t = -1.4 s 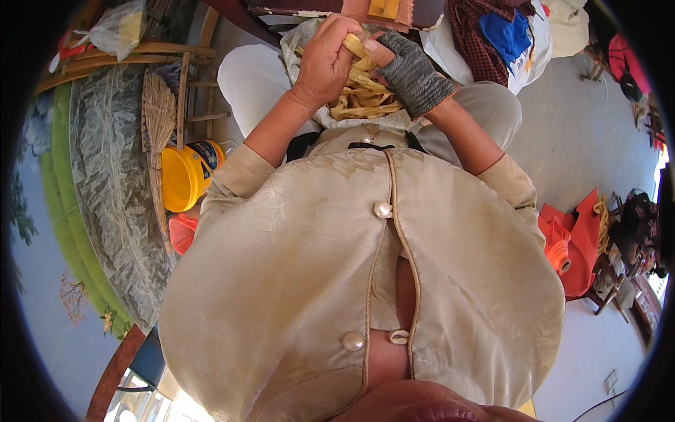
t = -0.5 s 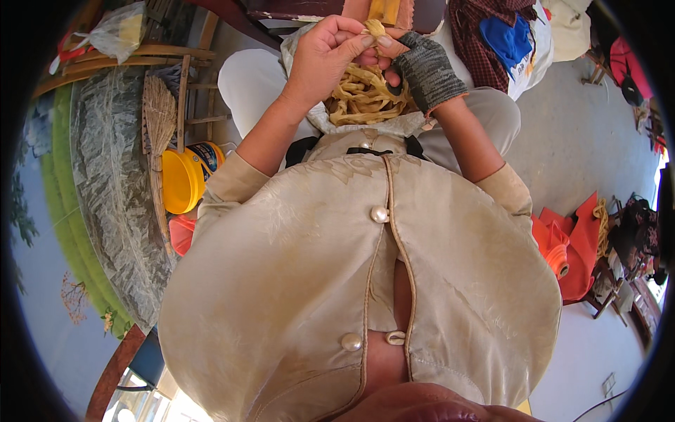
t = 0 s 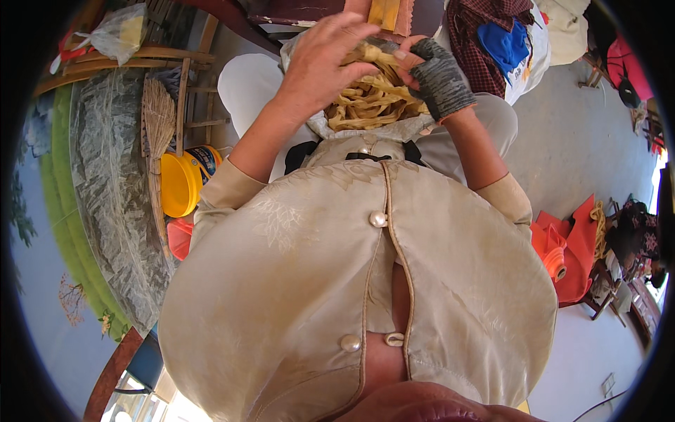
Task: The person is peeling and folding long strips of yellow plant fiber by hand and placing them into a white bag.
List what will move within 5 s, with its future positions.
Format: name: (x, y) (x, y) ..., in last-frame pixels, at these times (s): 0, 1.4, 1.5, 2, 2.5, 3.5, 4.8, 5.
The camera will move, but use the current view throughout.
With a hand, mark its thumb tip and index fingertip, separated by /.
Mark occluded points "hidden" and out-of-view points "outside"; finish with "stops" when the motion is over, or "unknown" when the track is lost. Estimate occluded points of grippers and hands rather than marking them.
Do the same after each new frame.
long yellow fiber strip: (382, 55) (390, 2) (398, 14) (369, 53) (365, 47) (373, 28) (362, 43) (366, 32)
left hand: (364, 57)/(375, 33) (367, 0)/outside (367, 11)/(365, 5) (357, 56)/(377, 64) (350, 59)/(359, 51) (361, 39)/(367, 30) (349, 47)/(356, 32) (358, 31)/(360, 19)
right hand: (395, 52)/(399, 60) (398, 12)/(407, 4) (404, 14)/(411, 13) (350, 90)/(351, 78) (366, 56)/(367, 59) (377, 50)/(371, 44) (364, 54)/(368, 43) (374, 37)/(378, 29)

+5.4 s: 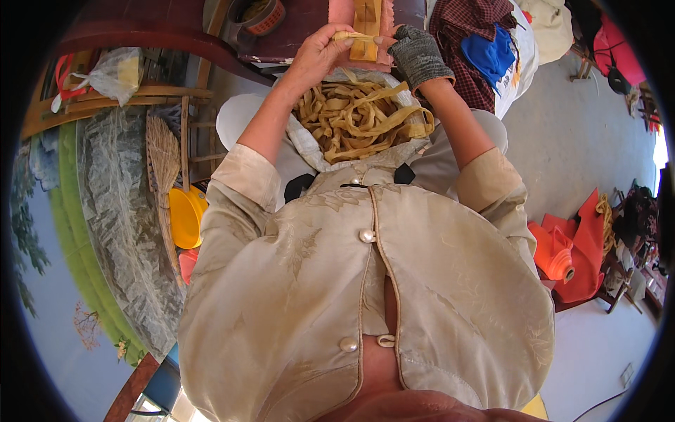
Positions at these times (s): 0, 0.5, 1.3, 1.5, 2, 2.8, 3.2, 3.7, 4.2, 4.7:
long yellow fiber strip: (361, 37) (380, 45) (357, 96) (373, 142) (357, 81) (351, 99) (346, 100) (341, 93) (361, 79) (357, 100)
left hand: (350, 39)/(355, 36) (340, 40)/(347, 41) (348, 121)/(343, 108) (340, 174)/(337, 162) (336, 117)/(339, 103) (355, 108)/(366, 112) (333, 86)/(350, 73) (341, 82)/(348, 72) (341, 78)/(345, 73) (353, 116)/(355, 102)
right hand: (375, 46)/(387, 40) (383, 47)/(392, 45) (342, 116)/(342, 97) (348, 177)/(344, 151) (365, 84)/(364, 95) (350, 90)/(353, 83) (348, 91)/(348, 102) (353, 97)/(353, 96) (394, 50)/(380, 69) (355, 97)/(362, 94)

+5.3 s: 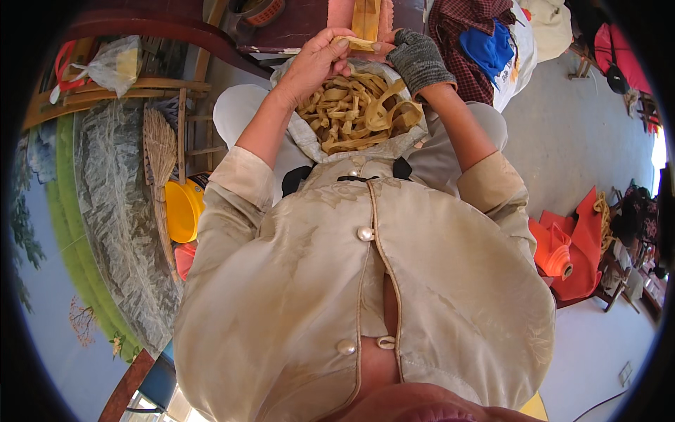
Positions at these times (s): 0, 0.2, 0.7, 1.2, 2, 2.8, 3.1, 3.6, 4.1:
long yellow fiber strip: (360, 43) (364, 33) (382, 32) (361, 55) (234, 93) (364, 109) (368, 94) (346, 119) (357, 79)
left hand: (346, 41)/(355, 42) (349, 29)/(354, 30) (349, 38)/(343, 31) (346, 86)/(355, 102) (145, 48)/(164, 51) (322, 90)/(345, 82) (355, 110)/(372, 117) (344, 87)/(360, 84) (348, 93)/(360, 82)
right hand: (373, 48)/(384, 46) (374, 40)/(390, 35) (385, 32)/(394, 33) (414, 14)/(397, 19) (363, 119)/(356, 104) (389, 63)/(383, 60) (397, 79)/(393, 61) (349, 124)/(345, 112) (356, 81)/(361, 80)

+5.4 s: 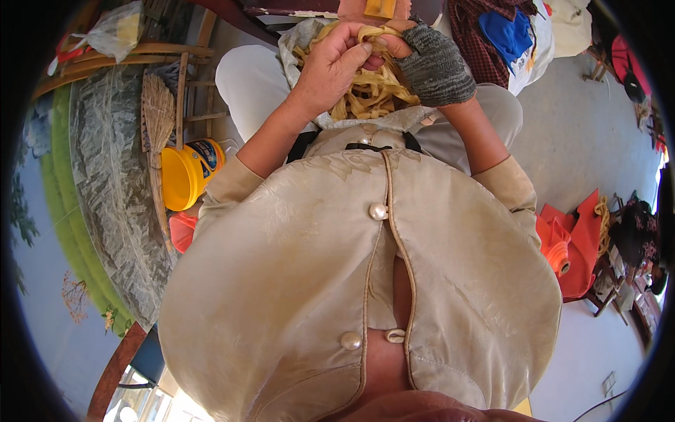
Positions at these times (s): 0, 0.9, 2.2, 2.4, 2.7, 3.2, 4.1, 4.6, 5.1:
long yellow fiber strip: (373, 36) (397, 33) outside outside outside (347, 32) (336, 29) (333, 38) (375, 22)
left hand: (367, 42)/(378, 37) (380, 35)/(381, 29) outside outside (362, 17)/(358, 15) (358, 38)/(369, 37) (336, 23)/(343, 23) (332, 30)/(331, 28) (355, 28)/(360, 23)
right hand: (385, 43)/(378, 31) (433, 9)/(424, 20) outside/(402, 9) outside/(401, 1) (395, 6)/(405, 8) (355, 41)/(353, 47) (341, 43)/(349, 32) (345, 40)/(351, 51) (397, 13)/(400, 21)

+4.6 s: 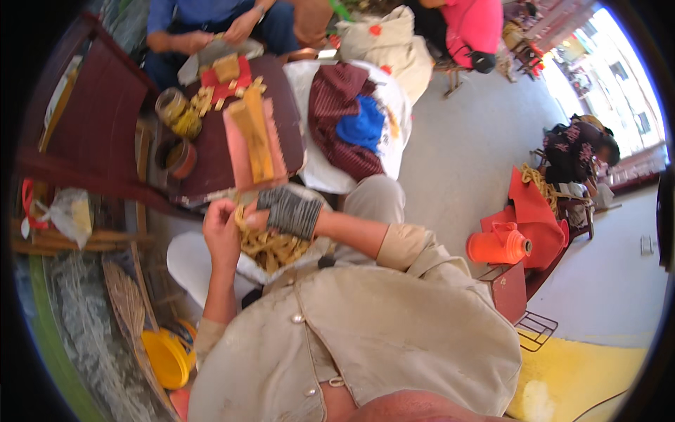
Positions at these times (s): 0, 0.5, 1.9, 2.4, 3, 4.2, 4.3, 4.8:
long yellow fiber strip: (241, 216) (263, 189) (258, 157) (273, 164) (259, 210) (262, 205) (263, 205) (281, 190)
left hand: (238, 208)/(237, 207) (252, 202)/(253, 196) (245, 161)/(250, 160) (251, 180)/(243, 175) (271, 217)/(279, 206) (250, 200)/(254, 193) (251, 199)/(256, 193) (264, 198)/(268, 209)
right hand: (249, 219)/(256, 223) (274, 173)/(279, 178) (267, 159)/(278, 159) (276, 169)/(283, 163) (258, 216)/(257, 205) (268, 199)/(263, 207) (268, 199)/(266, 205) (279, 171)/(284, 176)

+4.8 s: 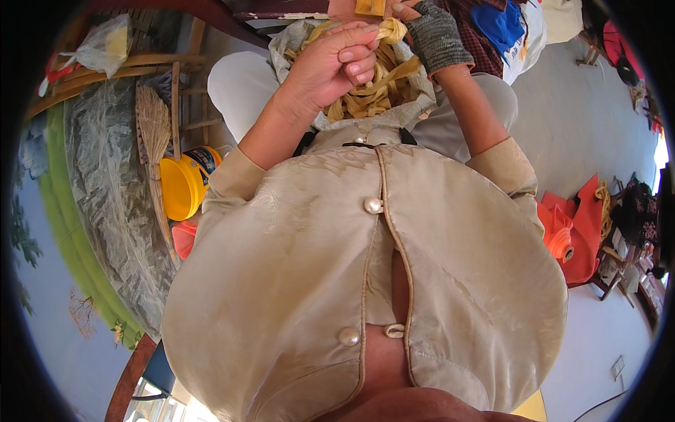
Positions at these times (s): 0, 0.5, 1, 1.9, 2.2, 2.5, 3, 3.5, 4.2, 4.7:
long yellow fiber strip: (391, 31) (372, 44) (351, 29) (381, 5) (328, 53) (347, 37) (350, 42) (348, 34) (370, 17) (344, 30)
left hand: (370, 27)/(370, 42) (367, 52)/(373, 34) (343, 24)/(344, 15) (351, 16)/(345, 12) (348, 36)/(367, 38) (362, 60)/(377, 60) (340, 32)/(351, 22) (348, 22)/(355, 14) (341, 16)/(342, 5) (335, 27)/(336, 21)
right hand: (395, 11)/(398, 20) (368, 28)/(376, 31) (352, 41)/(360, 37) (385, 11)/(395, 10) (340, 69)/(339, 50) (352, 45)/(344, 32) (349, 44)/(353, 43) (358, 38)/(351, 38) (401, 13)/(399, 21) (352, 41)/(358, 30)

